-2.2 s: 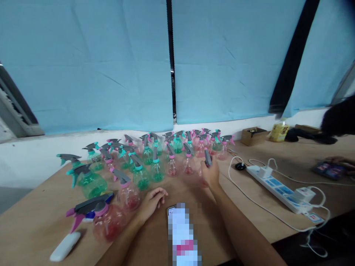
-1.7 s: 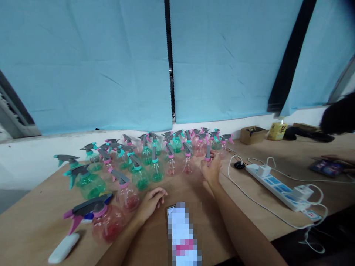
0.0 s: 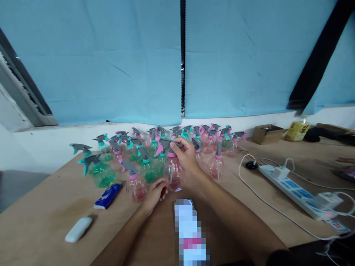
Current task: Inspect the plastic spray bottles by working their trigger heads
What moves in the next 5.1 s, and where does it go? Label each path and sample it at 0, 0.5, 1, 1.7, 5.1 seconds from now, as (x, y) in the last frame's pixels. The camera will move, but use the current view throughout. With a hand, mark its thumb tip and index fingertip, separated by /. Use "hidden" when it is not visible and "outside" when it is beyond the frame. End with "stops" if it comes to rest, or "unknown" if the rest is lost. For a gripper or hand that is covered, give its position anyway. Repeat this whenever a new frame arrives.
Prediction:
pink spray bottle: (175, 171) (181, 176) (182, 177) (181, 178) (224, 179)
pink spray bottle: (136, 187) (136, 187) (136, 187) (136, 187) (167, 178)
left hand: (167, 180)/(169, 185) (168, 182)/(170, 186) (169, 183)/(171, 187) (169, 183)/(171, 187) (171, 185)/(162, 173)
right hand: (172, 145)/(172, 147) (173, 162)/(172, 156) (174, 168)/(171, 167) (175, 169)/(170, 168) (166, 166)/(166, 159)

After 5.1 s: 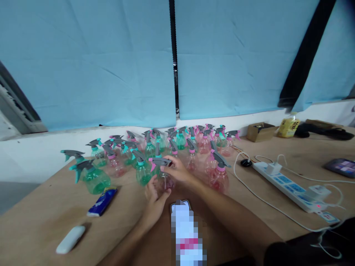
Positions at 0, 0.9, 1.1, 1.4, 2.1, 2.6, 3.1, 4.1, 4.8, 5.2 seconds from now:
pink spray bottle: (163, 181) (176, 182) (177, 182) (176, 182) (175, 182) (176, 182) (173, 182) (139, 189) (129, 193) (129, 193)
left hand: (167, 188)/(158, 176) (166, 183)/(167, 186) (167, 185)/(167, 189) (167, 185)/(167, 190) (167, 186)/(167, 191) (167, 185)/(167, 190) (165, 185)/(166, 192) (164, 187)/(167, 187) (156, 185)/(156, 189) (166, 199)/(165, 200)
right hand: (161, 170)/(161, 162) (172, 172)/(169, 175) (171, 173)/(167, 173) (171, 173)/(168, 175) (171, 173)/(167, 174) (171, 174)/(167, 174) (166, 171)/(163, 170) (133, 185)/(144, 180) (137, 166)/(134, 164) (147, 162)/(142, 163)

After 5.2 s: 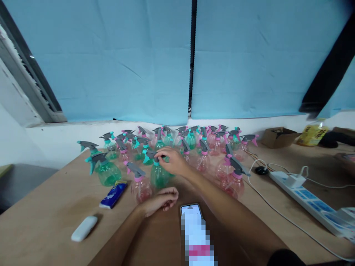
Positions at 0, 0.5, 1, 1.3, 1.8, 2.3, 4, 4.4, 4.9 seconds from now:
green spray bottle: (160, 173) (182, 176) (185, 179) (187, 180) (188, 180) (188, 180) hidden (169, 177) (161, 178)
left hand: (177, 198)/(175, 199) (177, 197)/(173, 200) (176, 199)/(173, 200) (176, 195)/(173, 196) (176, 193)/(173, 195) (175, 194)/(172, 195) (172, 193)/(180, 189) (174, 202)/(175, 201) (174, 194)/(173, 191)
right hand: (160, 159)/(155, 159) (177, 159)/(179, 156) (179, 169)/(172, 167) (182, 168)/(178, 170) stops

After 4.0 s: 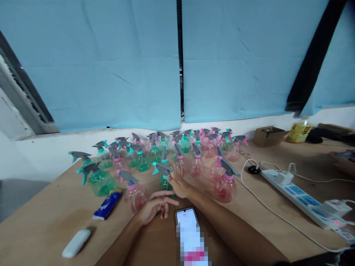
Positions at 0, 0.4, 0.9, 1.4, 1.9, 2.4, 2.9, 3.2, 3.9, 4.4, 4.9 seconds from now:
green spray bottle: hidden (162, 183) (154, 185) (147, 180) stops
green spray bottle: (165, 162) (165, 162) (165, 162) (166, 168) (170, 177) (177, 183) (178, 183) (178, 183) (179, 183) (178, 183) (173, 180)
left hand: (167, 199)/(174, 194) (169, 208)/(170, 207) (169, 200)/(168, 197) (164, 190)/(161, 189) (167, 192)/(163, 192) (169, 193)/(164, 198) (171, 193)/(165, 199) (171, 193)/(165, 199) (171, 193)/(166, 199) (172, 193)/(167, 200) (171, 190)/(177, 195)

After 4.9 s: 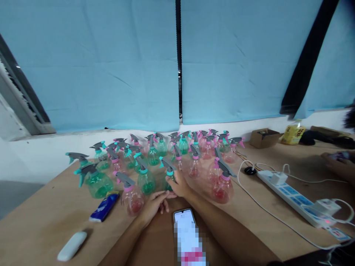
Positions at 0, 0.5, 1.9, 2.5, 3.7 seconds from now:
green spray bottle: (171, 181) (168, 178) (161, 172) stops
pink spray bottle: (179, 163) (179, 163) (177, 169) (177, 180) (178, 185)
left hand: (169, 192)/(175, 197) (167, 190)/(171, 188) (165, 190)/(167, 180) (166, 190)/(170, 187) (167, 192)/(168, 195)
right hand: (168, 176)/(166, 170) (167, 176)/(166, 166) (175, 164)/(177, 156) (173, 168)/(170, 163) (175, 175)/(170, 173)

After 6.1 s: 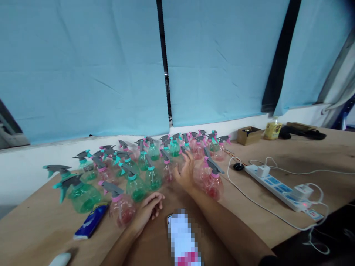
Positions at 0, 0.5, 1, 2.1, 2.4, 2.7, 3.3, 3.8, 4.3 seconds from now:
pink spray bottle: (186, 162) (186, 169) (177, 186) (171, 190) (171, 190) (171, 190) (172, 190) (184, 176) (186, 168)
right hand: (179, 165)/(182, 154) (181, 162)/(189, 150) (172, 174)/(166, 171) (166, 178)/(162, 179) (166, 178)/(161, 178) (166, 179)/(161, 179) (166, 179)/(160, 177) (179, 173)/(184, 159) (183, 170)/(188, 158)

